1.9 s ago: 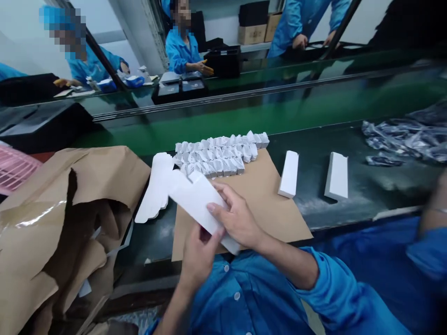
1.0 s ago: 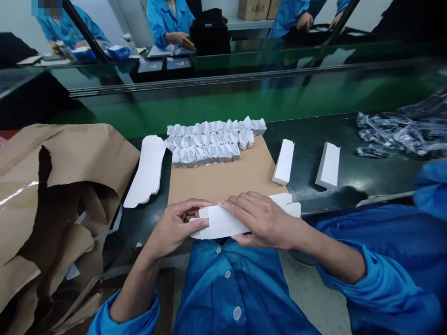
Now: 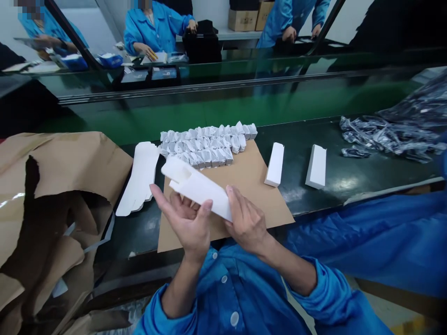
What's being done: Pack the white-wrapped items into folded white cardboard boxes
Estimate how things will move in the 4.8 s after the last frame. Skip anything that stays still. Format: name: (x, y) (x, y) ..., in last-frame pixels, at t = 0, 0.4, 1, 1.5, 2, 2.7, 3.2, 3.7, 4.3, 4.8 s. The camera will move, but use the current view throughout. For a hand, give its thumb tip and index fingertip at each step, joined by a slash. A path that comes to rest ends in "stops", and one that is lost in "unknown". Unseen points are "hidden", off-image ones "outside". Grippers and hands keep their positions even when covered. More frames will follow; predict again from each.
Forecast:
white cardboard box: (203, 191) (204, 203) (206, 224) (209, 229) (210, 231) (194, 213) (202, 210) (203, 210) (202, 217) (206, 220)
white-wrapped item: (242, 143) (242, 143) (242, 143) (242, 143) (242, 143) (242, 143) (246, 140) (240, 162) (229, 207) (234, 209)
left hand: (209, 195)/(154, 182) (219, 204)/(189, 174) (218, 219)/(208, 199) (222, 223)/(189, 189) (220, 225)/(201, 189) (184, 195)/(167, 182) (196, 216)/(193, 187) (194, 219)/(194, 203) (189, 226)/(190, 207) (195, 225)/(196, 209)
right hand: (221, 214)/(227, 187) (216, 215)/(213, 179) (232, 160)/(222, 168) (209, 201)/(208, 198) (212, 217)/(208, 211) (233, 166)/(233, 145) (252, 144)/(250, 142) (243, 166)/(246, 161) (236, 212)/(226, 203) (235, 204)/(226, 192)

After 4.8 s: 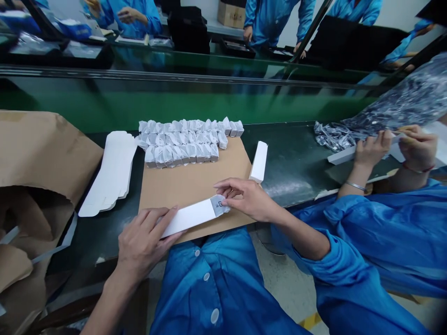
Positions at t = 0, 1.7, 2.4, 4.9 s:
white cardboard box: (190, 217) (276, 165) (276, 165) hidden
white cardboard box: hidden (112, 164) (179, 207) hidden
left hand: (178, 222)/(180, 206) (113, 180)/(89, 168) (149, 218)/(154, 205) unknown
right hand: (221, 200)/(212, 188) (238, 180)/(233, 183) (191, 212)/(181, 188) unknown

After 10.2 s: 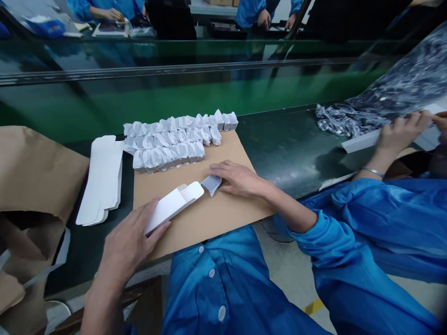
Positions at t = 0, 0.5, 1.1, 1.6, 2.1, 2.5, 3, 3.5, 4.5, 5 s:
white cardboard box: (170, 207) (175, 212) (183, 220) (210, 191) (276, 158) (276, 158) (276, 158) (276, 158) (276, 158) hidden
white cardboard box: hidden hidden hidden hidden (100, 175) (168, 188) (208, 213) (186, 217) (169, 236) (167, 236)
white-wrapped item: (212, 184) (204, 197) (202, 206) hidden hidden hidden hidden hidden hidden hidden
left hand: (166, 221)/(157, 198) (177, 222)/(169, 199) (180, 226)/(179, 202) (202, 207)/(193, 182) (96, 181)/(85, 184) (170, 215)/(163, 207) (164, 226)/(168, 213) (149, 225)/(152, 221) (184, 226)/(170, 209) unknown
right hand: (223, 186)/(211, 174) (209, 205)/(204, 191) (210, 209)/(200, 199) (215, 184)/(216, 175) (270, 117)/(275, 127) (176, 191)/(170, 170) (200, 229)/(179, 203) (216, 203)/(195, 198) (180, 192)/(172, 192) unknown

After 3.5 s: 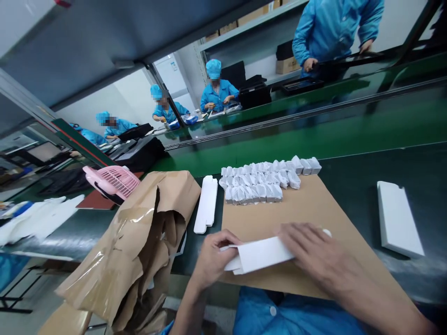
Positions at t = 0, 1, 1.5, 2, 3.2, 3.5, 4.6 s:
white cardboard box: (269, 252) (254, 264) (254, 263) (254, 263) (261, 241) (266, 242) (258, 245)
white-wrapped item: (277, 193) (277, 193) (277, 193) (277, 193) (277, 193) (279, 194) (293, 202)
left hand: (239, 248)/(241, 245) (267, 261)/(255, 240) unknown
right hand: (301, 250)/(278, 237) (271, 226)/(263, 225) unknown

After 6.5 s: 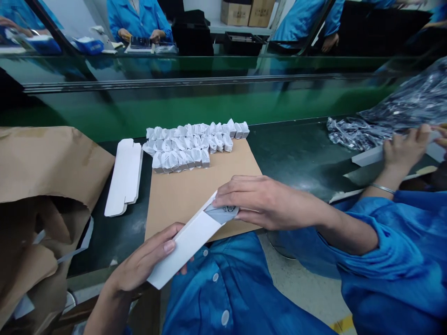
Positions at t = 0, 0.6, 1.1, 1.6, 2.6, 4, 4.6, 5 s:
white cardboard box: (187, 242) (195, 245) (193, 238) (188, 239) (183, 255) (273, 168) (295, 164) (295, 164)
flat white cardboard box: hidden hidden hidden hidden hidden (106, 180) (108, 155) (201, 216)
white-wrapped item: (222, 212) (232, 218) (214, 222) (208, 230) (206, 246) hidden hidden hidden
left hand: (176, 242)/(190, 241) (182, 245)/(197, 241) (200, 234)/(207, 223) (204, 227)/(198, 240) (198, 239)/(196, 253) (165, 171)/(136, 150) (139, 180)/(92, 165) (165, 215)/(148, 187)
right hand: (238, 213)/(215, 207) (248, 216)/(225, 213) (238, 217)/(213, 217) (235, 226)/(210, 228) (235, 252)/(219, 250) (275, 169)/(275, 158) (208, 195)/(207, 173) (211, 220)/(207, 214)

